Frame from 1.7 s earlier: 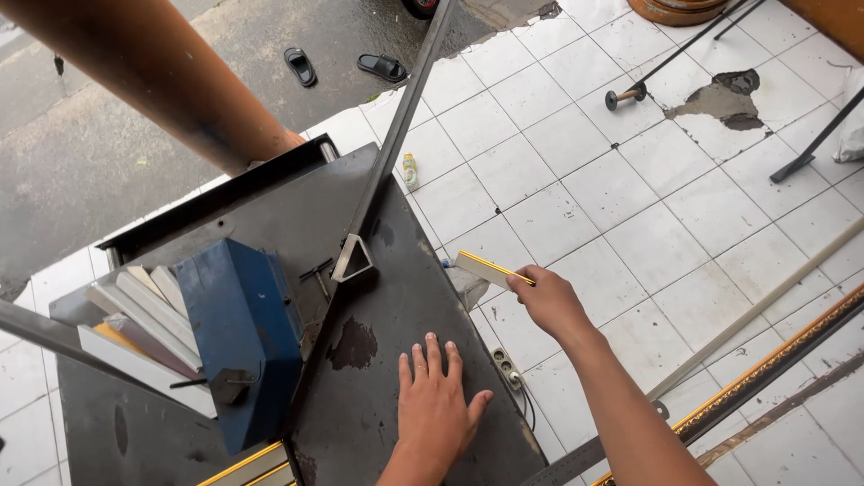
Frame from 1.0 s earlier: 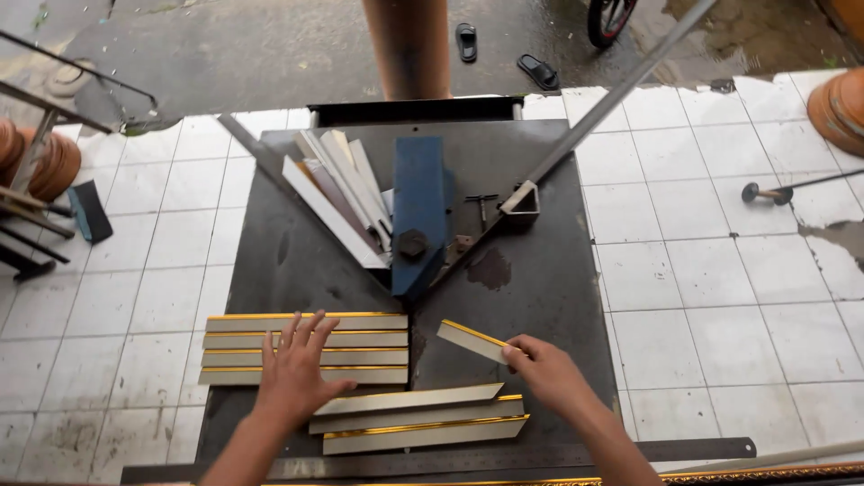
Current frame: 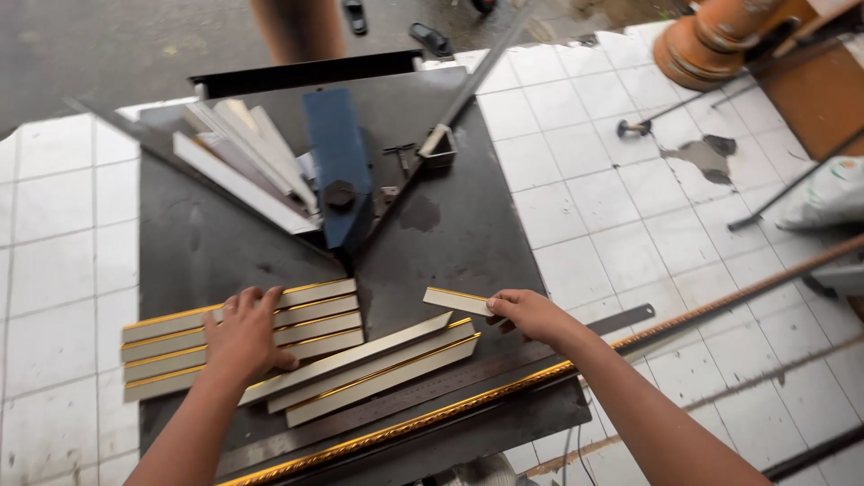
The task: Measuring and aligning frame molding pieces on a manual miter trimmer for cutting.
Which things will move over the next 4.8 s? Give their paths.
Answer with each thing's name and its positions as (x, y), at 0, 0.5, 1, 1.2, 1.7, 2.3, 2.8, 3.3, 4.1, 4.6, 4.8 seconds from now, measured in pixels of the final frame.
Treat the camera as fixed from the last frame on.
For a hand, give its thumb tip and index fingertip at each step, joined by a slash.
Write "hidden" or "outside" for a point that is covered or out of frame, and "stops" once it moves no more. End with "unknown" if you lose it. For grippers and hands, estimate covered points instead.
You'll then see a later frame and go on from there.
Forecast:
short gold-edged molding offcut: (459, 301) (546, 380) (508, 335) (424, 305) (350, 299) (344, 303) (344, 303) (336, 292) (335, 267) (346, 251) (353, 263)
cream gold-edged molding strip: (239, 311) (220, 316) (227, 311) (235, 310) (228, 347) stops
cream gold-edged molding strip: (240, 329) (220, 337) (225, 332) (231, 325) (232, 357) stops
dark-backed gold-edged molding strip: (242, 347) (229, 355) (232, 349) (238, 346) (230, 370) (230, 374) (229, 371) stops
cream gold-edged molding strip: (243, 366) (225, 375) (229, 367) (238, 360) (244, 381) (249, 380) (245, 378) hidden hidden hidden hidden
left hand: (292, 367)/(277, 290) (301, 362)/(282, 293) (301, 361)/(282, 292) (292, 349)/(278, 292) (253, 382)/(248, 336) (271, 348)/(259, 320) (274, 351)/(265, 334) (281, 316)/(279, 302) (302, 280)/(297, 272) (304, 267)/(297, 263) (306, 281)/(299, 275)
right hand: (492, 302)/(486, 312) (579, 371)/(589, 389) (540, 346)/(549, 368) (463, 313)/(465, 330) (377, 298)/(383, 301) (392, 319)/(394, 288) (388, 327)/(394, 289) (369, 295)/(366, 278) (366, 267)/(367, 252) (365, 255)/(367, 241) (369, 268)/(370, 253)

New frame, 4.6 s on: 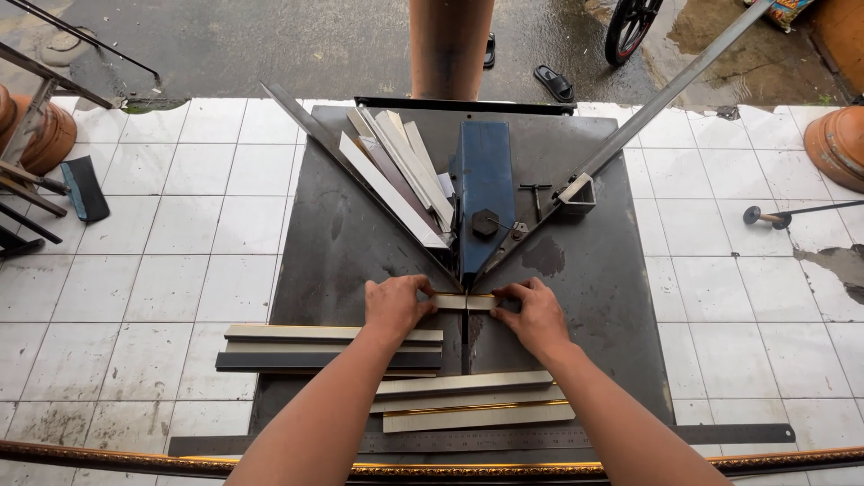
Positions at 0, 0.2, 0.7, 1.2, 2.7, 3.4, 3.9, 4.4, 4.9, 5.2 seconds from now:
short gold-edged molding offcut: (477, 302) (481, 317) (538, 338) (709, 357) hidden hidden hidden hidden hidden hidden
small cut half of molding offcut: hidden (448, 316) (462, 327) (681, 360) hidden hidden hidden hidden hidden hidden
left hand: (432, 307)/(426, 300) (431, 321)/(426, 313) (454, 350)/(444, 342) (687, 387)/(679, 400) (760, 408)/(736, 396) (614, 387)/(599, 369) (455, 355)/(447, 331) (450, 385)/(445, 353) outside (415, 407)/(411, 395)
right hand: (494, 311)/(498, 296) (495, 326)/(499, 310) (529, 360)/(544, 352) (692, 364)/(674, 348) (769, 346)/(746, 332) (670, 385)/(641, 372) (474, 382)/(463, 360) (554, 447)/(535, 418) outside outside

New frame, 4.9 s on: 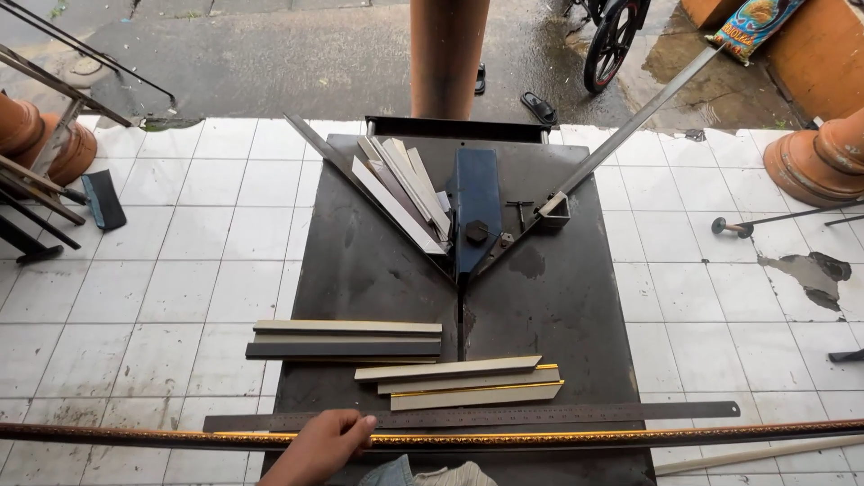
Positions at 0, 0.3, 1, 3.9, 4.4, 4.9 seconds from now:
left hand: (374, 416)/(366, 450) (413, 337)/(410, 335) (467, 243)/(465, 242) (426, 231)/(419, 225) (423, 236)/(417, 229) (449, 241)/(442, 235)
right hand: (649, 442)/(679, 460) (718, 472)/outside (731, 454)/(750, 467) unknown

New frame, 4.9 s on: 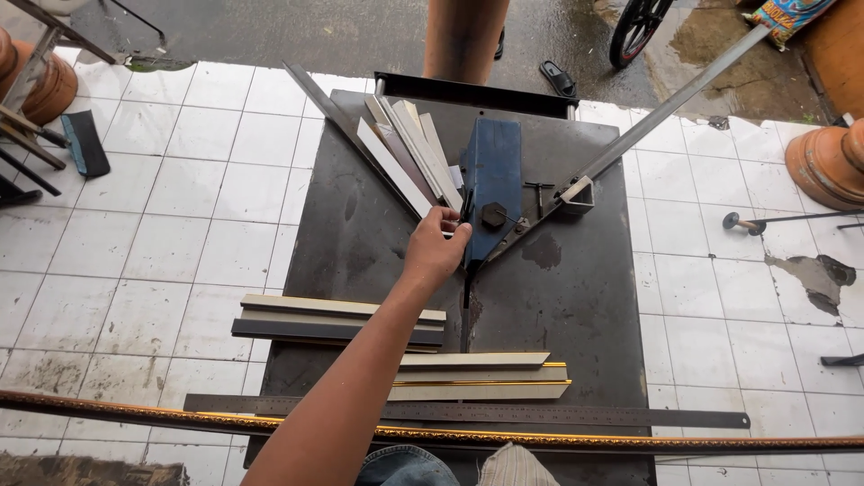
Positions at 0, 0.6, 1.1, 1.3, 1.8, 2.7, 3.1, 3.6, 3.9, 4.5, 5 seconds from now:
cream gold-edged molding strip: (344, 308) (344, 308) (344, 308) (344, 308) (349, 307) (406, 230) (417, 232) stops
mitered cream molding strip: (462, 359) (462, 359) (448, 363) (449, 362) (438, 363) (456, 358) stops
left hand: (466, 226)/(457, 218) (456, 287)/(452, 275) (385, 361)/(385, 342) (363, 340)/(362, 314) (367, 311)/(381, 306) (414, 298)/(424, 253) (419, 297)/(433, 255) stops

